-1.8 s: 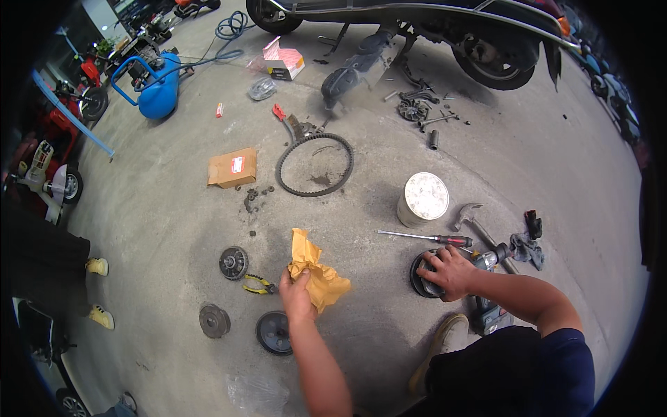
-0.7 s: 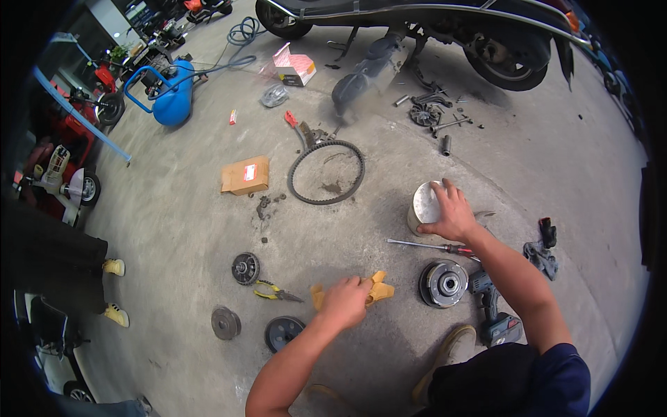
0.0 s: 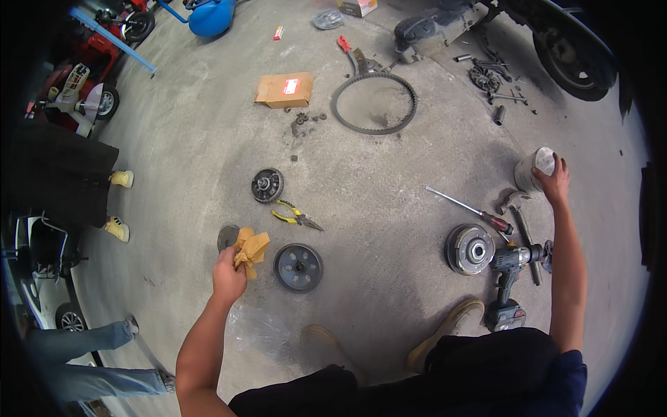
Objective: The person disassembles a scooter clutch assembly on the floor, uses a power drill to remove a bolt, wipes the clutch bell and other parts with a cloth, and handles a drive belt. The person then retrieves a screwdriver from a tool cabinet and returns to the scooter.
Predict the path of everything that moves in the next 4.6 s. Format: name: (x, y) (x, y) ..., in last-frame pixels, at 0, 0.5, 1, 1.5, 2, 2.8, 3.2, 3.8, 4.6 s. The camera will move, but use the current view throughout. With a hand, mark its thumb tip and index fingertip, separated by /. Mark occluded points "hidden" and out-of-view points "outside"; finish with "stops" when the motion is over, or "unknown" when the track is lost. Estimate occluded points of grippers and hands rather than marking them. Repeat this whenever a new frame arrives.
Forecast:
crumpled yellow paper cloth: (250, 250) (288, 252) (295, 250) (354, 230) (360, 236) (395, 248) (409, 287) (449, 225) (414, 210)
dark clutch bell with holes: (298, 268) (298, 268) (311, 262) (392, 222) (406, 229) (387, 211) (388, 229) (423, 192) (425, 187)
left hand: (242, 265)/(241, 251) (279, 267)/(275, 252) (289, 253)/(286, 245) (357, 222)/(353, 211) (363, 254)/(373, 228) (399, 265)/(400, 233) (385, 285)/(415, 273) (452, 259)/(452, 216) (407, 246)/(410, 220)
right hand: (537, 171)/(556, 154) (516, 167)/(526, 150) (446, 209)/(451, 195) (416, 220)/(379, 210) (422, 254)/(381, 210) (422, 216)/(380, 217) (427, 235)/(382, 222) (482, 192)/(419, 186) (459, 215)/(417, 161)

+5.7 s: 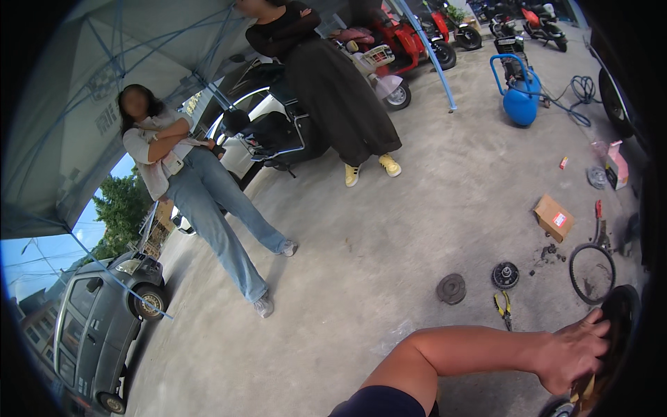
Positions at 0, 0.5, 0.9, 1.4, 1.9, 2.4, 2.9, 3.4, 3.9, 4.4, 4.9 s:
crumpled yellow paper cloth: (586, 396) (591, 284) (576, 365) (577, 343) (571, 352) (580, 316) (529, 357) (481, 327) (471, 352) (468, 353) (468, 358)
dark clutch bell with holes: (617, 328) (607, 325) (601, 331) (594, 310) (580, 313) (575, 318) (571, 325) (548, 341) (529, 366) (560, 365) (570, 379)
left hand: (571, 386)/(577, 376) (580, 336)/(591, 313) (561, 383)/(583, 370) (566, 339)/(590, 322) (557, 353)/(564, 341) (554, 326)/(568, 290) (521, 364)/(547, 352) (478, 340)/(482, 320) (467, 361)/(473, 346) (465, 351)/(479, 340) (465, 358)/(479, 346)
right hand: (605, 358)/(608, 327) (604, 350)/(605, 321) (600, 345)/(596, 319) (595, 338)/(586, 314) (591, 333)/(579, 311) (599, 326)/(583, 311) (584, 345)/(577, 313) (525, 369)/(545, 335) (508, 387)/(524, 360) (586, 374)/(573, 355) unknown

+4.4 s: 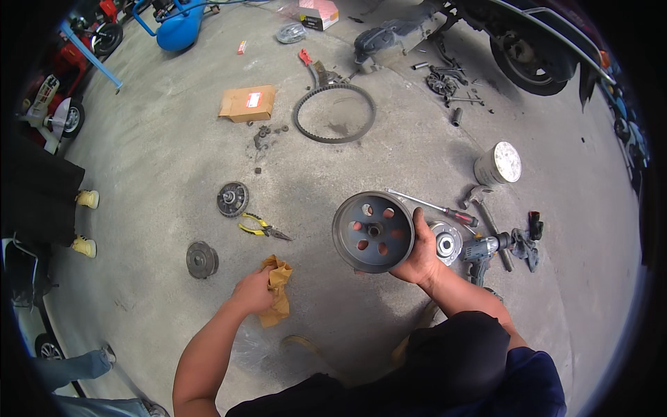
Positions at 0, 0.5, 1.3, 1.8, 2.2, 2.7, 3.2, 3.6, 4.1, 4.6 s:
crumpled yellow paper cloth: (276, 290) (282, 292) (291, 288) (293, 288) (292, 291) (293, 290) (290, 287) (306, 274) (371, 273) (419, 235)
dark clutch bell with holes: (373, 231) (409, 249) (440, 243) (470, 232) (443, 241) (444, 242) (444, 243) (447, 241) (445, 253) (445, 253)
left hand: (272, 293)/(273, 270) (279, 297)/(279, 274) (293, 296)/(287, 274) (296, 297)/(290, 277) (294, 297)/(289, 275) (295, 297)/(289, 275) (295, 292)/(288, 268) (315, 280)/(304, 255) (378, 261)/(376, 250) (339, 174)/(333, 160)
right hand: (423, 208)/(381, 206) (458, 247)/(393, 221) (483, 234)/(444, 226) (456, 261)/(475, 221) (435, 273)/(440, 238) (436, 276)/(455, 231) (443, 266)/(461, 228) (457, 241)/(468, 219) (376, 295)/(377, 248) (423, 245)/(425, 219)

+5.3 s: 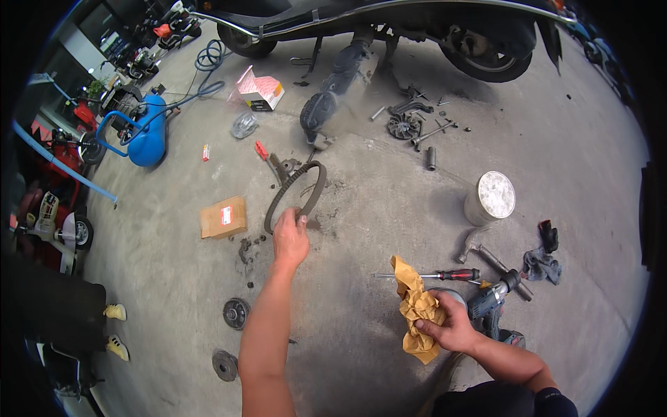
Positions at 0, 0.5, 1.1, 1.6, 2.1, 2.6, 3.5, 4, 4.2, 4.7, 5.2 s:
crumpled yellow paper cloth: (418, 309) (280, 287) (357, 252) (361, 378) stops
black toothed drive belt: (295, 198) (274, 342) (222, 369) (268, 403) (242, 386) (264, 412) (352, 380) (436, 359) (441, 336) (430, 314) (415, 337)
cordless power drill: (491, 311) (491, 311) (491, 311) (491, 311) (491, 311) (491, 311) (491, 311) (491, 314) (496, 309) (512, 301) (511, 305)
left hand: (298, 221)/(294, 214) (269, 315)/(271, 298) (219, 393)/(209, 371) (218, 372)/(228, 361) (199, 383)/(200, 365) (208, 373)/(213, 366) (293, 364)/(295, 342) (396, 334)/(400, 321) (400, 317)/(403, 306) (388, 310)/(387, 300) (378, 351)/(374, 329)
right hand: (418, 324)/(424, 296) (332, 322)/(294, 299) (357, 288)/(360, 270) (253, 377)/(222, 364) (221, 333)/(228, 324) (244, 363)/(271, 351) (372, 327)/(373, 319) (485, 320)/(492, 293) (487, 327)/(498, 297) (503, 317)/(516, 286) (462, 315)/(475, 281)

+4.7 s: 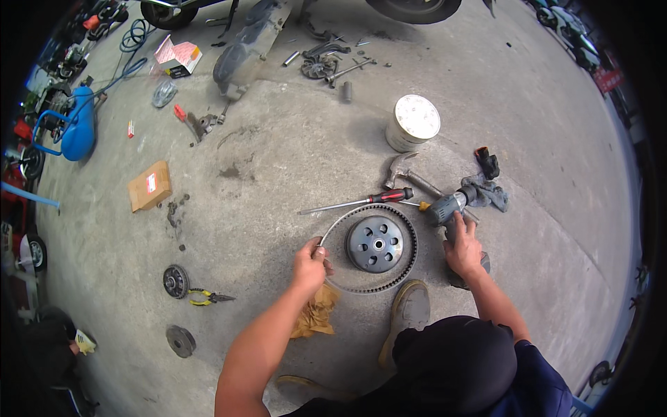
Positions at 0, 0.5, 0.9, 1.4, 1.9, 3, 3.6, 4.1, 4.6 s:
dark clutch bell with holes: (376, 245) (376, 245) (375, 259) (370, 287) (369, 290) hidden hidden hidden hidden
black toothed drive belt: (367, 248) (357, 275) (350, 284) (348, 302) (344, 298) hidden hidden hidden hidden
left hand: (321, 250)/(320, 240) (321, 296)/(314, 273) (316, 312)/(311, 286) (310, 340)/(301, 328) (244, 279)/(239, 274) unknown
right hand: (450, 246)/(458, 212) (401, 244)/(408, 207) (360, 268)/(367, 232) (357, 295)/(354, 262) (351, 277)/(349, 240) unknown

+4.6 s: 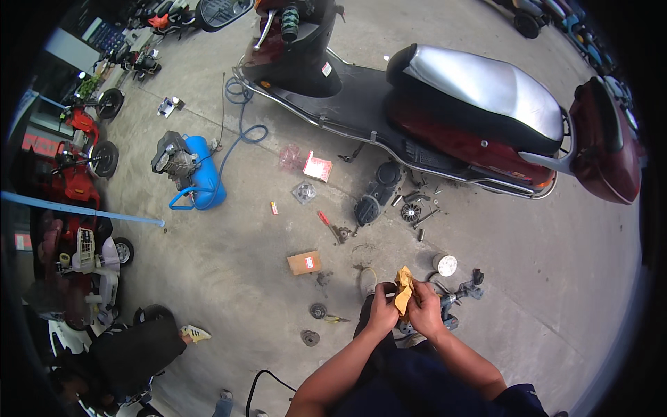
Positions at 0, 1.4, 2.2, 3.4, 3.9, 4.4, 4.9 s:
crumpled yellow paper cloth: (402, 291) (192, 173) (175, 87) outside outside outside outside
left hand: (402, 296)/(393, 284) (162, 171)/(172, 160) (156, 88)/(163, 86) outside outside outside outside
right hand: (409, 296)/(409, 280) (171, 172)/(161, 161) (136, 87)/(138, 78) outside outside outside outside

